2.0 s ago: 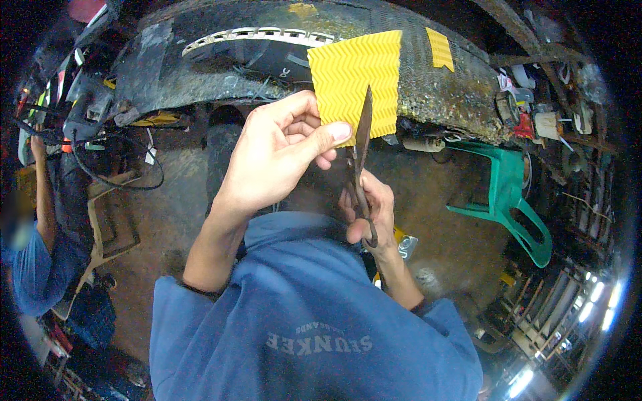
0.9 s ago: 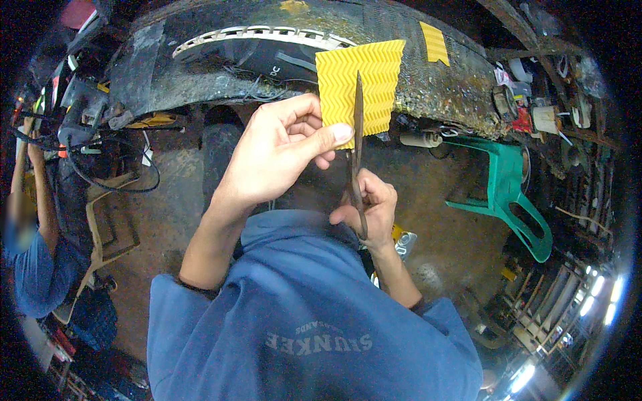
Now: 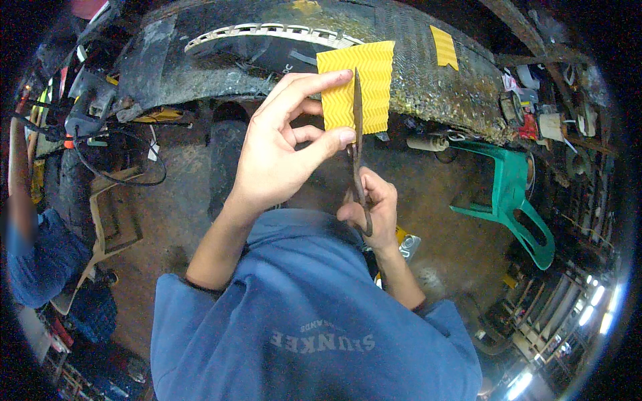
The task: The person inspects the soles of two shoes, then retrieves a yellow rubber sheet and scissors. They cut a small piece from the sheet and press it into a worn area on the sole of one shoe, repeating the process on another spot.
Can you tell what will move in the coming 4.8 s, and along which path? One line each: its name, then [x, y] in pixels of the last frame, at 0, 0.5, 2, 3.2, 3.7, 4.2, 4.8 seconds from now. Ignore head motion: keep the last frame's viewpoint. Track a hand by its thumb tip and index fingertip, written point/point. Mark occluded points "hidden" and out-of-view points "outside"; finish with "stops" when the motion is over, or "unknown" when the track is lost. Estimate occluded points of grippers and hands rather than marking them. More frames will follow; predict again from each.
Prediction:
large yellow rubber sheet: [356, 90] [351, 92] [346, 91] [347, 85] [386, 125] [319, 97] [335, 77]
rusty metal scissors: [357, 162] [353, 163] [371, 195] [385, 187] [454, 119] [460, 132] [351, 165]
left hand: [345, 138]/[341, 77] [342, 136]/[344, 75] [310, 78]/[287, 19] [312, 92]/[284, 41] [349, 148]/[327, 83] [310, 112]/[313, 85] [321, 95]/[329, 79]
right hand: [330, 206]/[361, 205] [317, 213]/[355, 204] [413, 256]/[354, 233] [403, 259]/[358, 219] [380, 138]/[389, 101] [426, 157]/[421, 155] [320, 207]/[349, 186]

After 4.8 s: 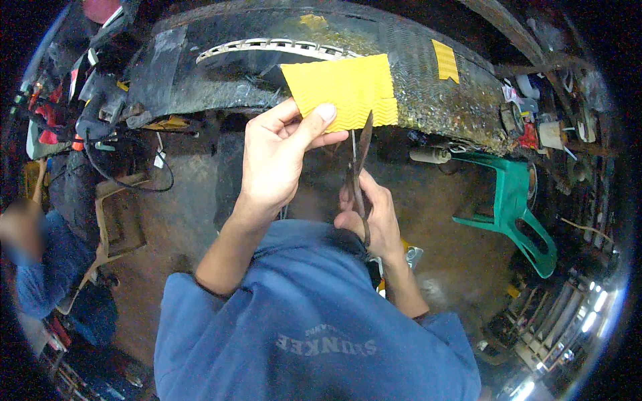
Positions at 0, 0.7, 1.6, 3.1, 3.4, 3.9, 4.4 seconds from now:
large yellow rubber sheet: [341, 92] [335, 96] [335, 97] [296, 82] [315, 105] [306, 77] [327, 84]
rusty metal scissors: [355, 177] [353, 170] [352, 168] [431, 82] [431, 59] [411, 113] [360, 197]
left hand: [328, 110]/[335, 95] [324, 114]/[332, 99] [323, 115]/[331, 100] [315, 111]/[306, 80] [308, 129]/[312, 109] [302, 103]/[289, 81] [315, 107]/[310, 88]
right hand: [324, 217]/[353, 198] [316, 216]/[354, 196] [317, 212]/[356, 211] [412, 111]/[444, 124] [383, 107]/[392, 87] [371, 148]/[379, 146] [355, 249]/[365, 224]

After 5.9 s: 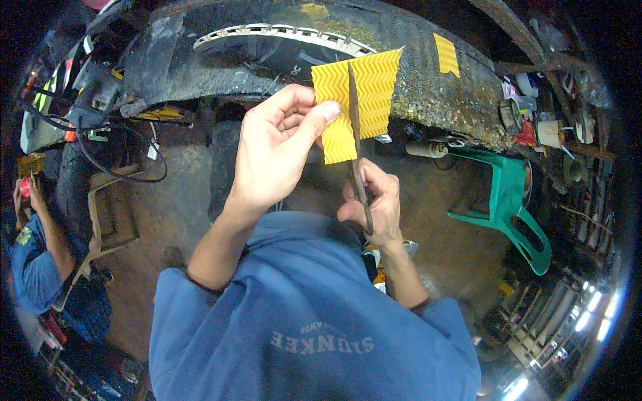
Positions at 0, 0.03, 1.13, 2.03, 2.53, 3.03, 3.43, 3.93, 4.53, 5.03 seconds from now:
large yellow rubber sheet: [357, 98] [357, 98] [310, 46] [313, 75] [224, 51] [326, 12] stops
rusty metal scissors: [357, 160] [357, 160] [417, 59] [411, 65] stops
small yellow rubber patch: hidden hidden hidden [352, 109] [393, 118] [403, 131] [382, 127] [370, 126] [379, 123] [384, 130]
left hand: [334, 109]/[333, 108] [334, 110]/[334, 108] [289, 76]/[283, 54] [306, 91]/[315, 78] [215, 63]/[217, 51] outside [368, 125]/[367, 120] [347, 122]/[346, 96] [350, 141]/[361, 126] [354, 140]/[360, 128]
right hand: [325, 209]/[360, 194] [324, 207]/[361, 195] [421, 88]/[427, 58] [351, 112]/[353, 111] [410, 114]/[401, 111] [397, 142]/[416, 141] [383, 146]/[400, 138] [389, 129]/[383, 135] [399, 124]/[388, 126] [409, 128]/[394, 132]

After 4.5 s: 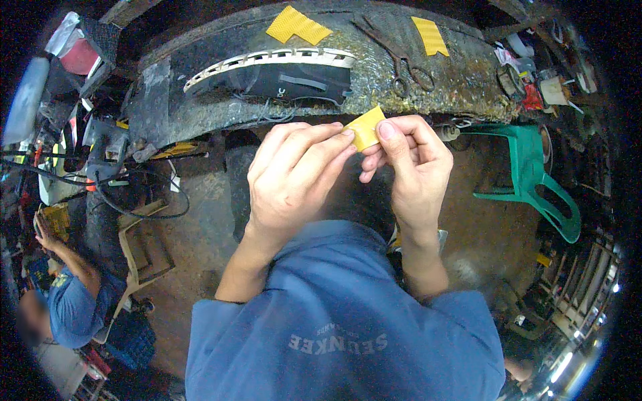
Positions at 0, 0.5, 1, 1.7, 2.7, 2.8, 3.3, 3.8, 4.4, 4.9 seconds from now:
small yellow rubber patch: [365, 128] [372, 134] [368, 136] [363, 132] [349, 141] [349, 139] [361, 134] [356, 137] [365, 134] [397, 129]
left hand: [343, 151]/[347, 136] [345, 150]/[346, 138] [332, 167]/[351, 144] [344, 149]/[344, 120] [334, 132]/[327, 127] [337, 133]/[332, 124] [347, 148]/[348, 131] [347, 145]/[341, 134] [333, 131]/[332, 125] [318, 115]/[320, 110]
right hand: [385, 124]/[376, 128] [395, 126]/[383, 133] [391, 128]/[380, 133] [376, 139]/[373, 133] [349, 156]/[356, 150] [353, 156]/[361, 147] [361, 151]/[363, 138] [356, 153]/[359, 144] [374, 141]/[375, 135] [411, 128]/[407, 121]

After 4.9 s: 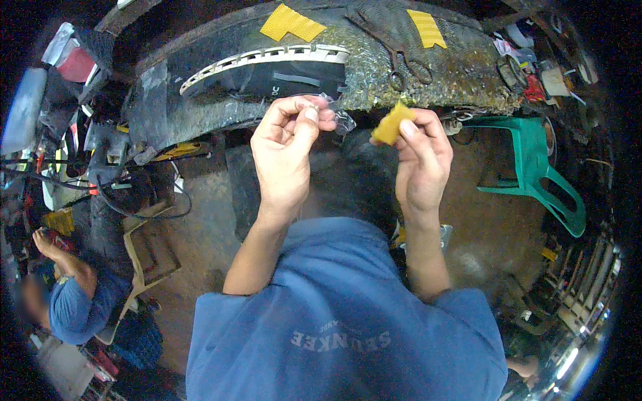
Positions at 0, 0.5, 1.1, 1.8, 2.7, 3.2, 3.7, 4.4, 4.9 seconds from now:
small yellow rubber patch: [393, 123] [416, 152] [412, 147] [411, 154] [459, 153] [426, 143] [418, 135] [410, 127] [376, 159]
black sneaker with white sole: [269, 73] [269, 73] [269, 73] [269, 73] [269, 73] [264, 61] [270, 67] [295, 179] [285, 162]
clear plastic backing film: [339, 118] [355, 124] [370, 139] [367, 140] hidden hidden hidden hidden hidden
left hand: [312, 111]/[314, 106] [336, 119]/[333, 113] [353, 134]/[349, 111] [355, 132]/[351, 128] [305, 117]/[308, 106] [221, 47]/[185, 86] [226, 43]/[198, 63] [256, 161]/[273, 132] [267, 190]/[294, 133]
right hand: [408, 121]/[403, 115] [427, 121]/[394, 128] [377, 132]/[376, 124] [371, 149]/[370, 136] [446, 127]/[440, 131] [406, 131]/[409, 136] [408, 99]/[401, 93] [410, 116]/[402, 114] [382, 159]/[370, 147]

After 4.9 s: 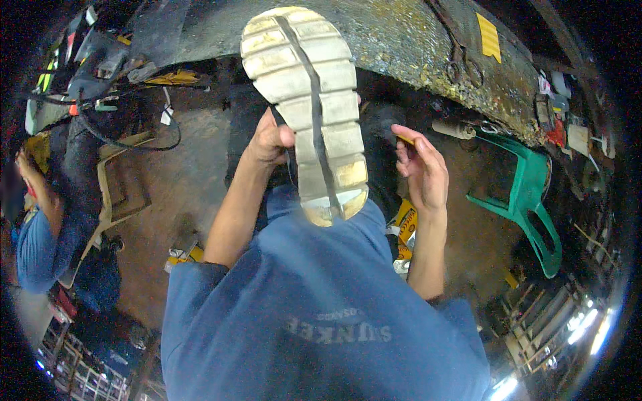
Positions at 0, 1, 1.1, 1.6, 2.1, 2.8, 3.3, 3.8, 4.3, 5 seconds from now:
small yellow rubber patch: [405, 139] [366, 152] [366, 153] [358, 156] [360, 159] [417, 145] [379, 146] [371, 152] [367, 156] [370, 157]
black sneaker with white sole: [312, 112] [308, 99] [308, 100] [313, 101] [310, 103] [308, 97] [311, 98] [315, 100] [320, 103] [326, 104]
left hand: [291, 138]/[329, 83] [272, 98]/[317, 51] [274, 99]/[318, 51] [279, 100]/[319, 53] [282, 116]/[315, 56] [277, 105]/[312, 51] [283, 104]/[312, 53] [291, 110]/[318, 54] [296, 113]/[324, 56] [301, 120]/[317, 58]
right hand: [412, 142]/[401, 125] [372, 157]/[380, 129] [372, 156]/[380, 129] [363, 161]/[372, 132] [362, 163]/[376, 132] [416, 146]/[412, 119] [383, 149]/[386, 112] [371, 156]/[379, 129] [368, 158]/[381, 132] [366, 163]/[383, 132]

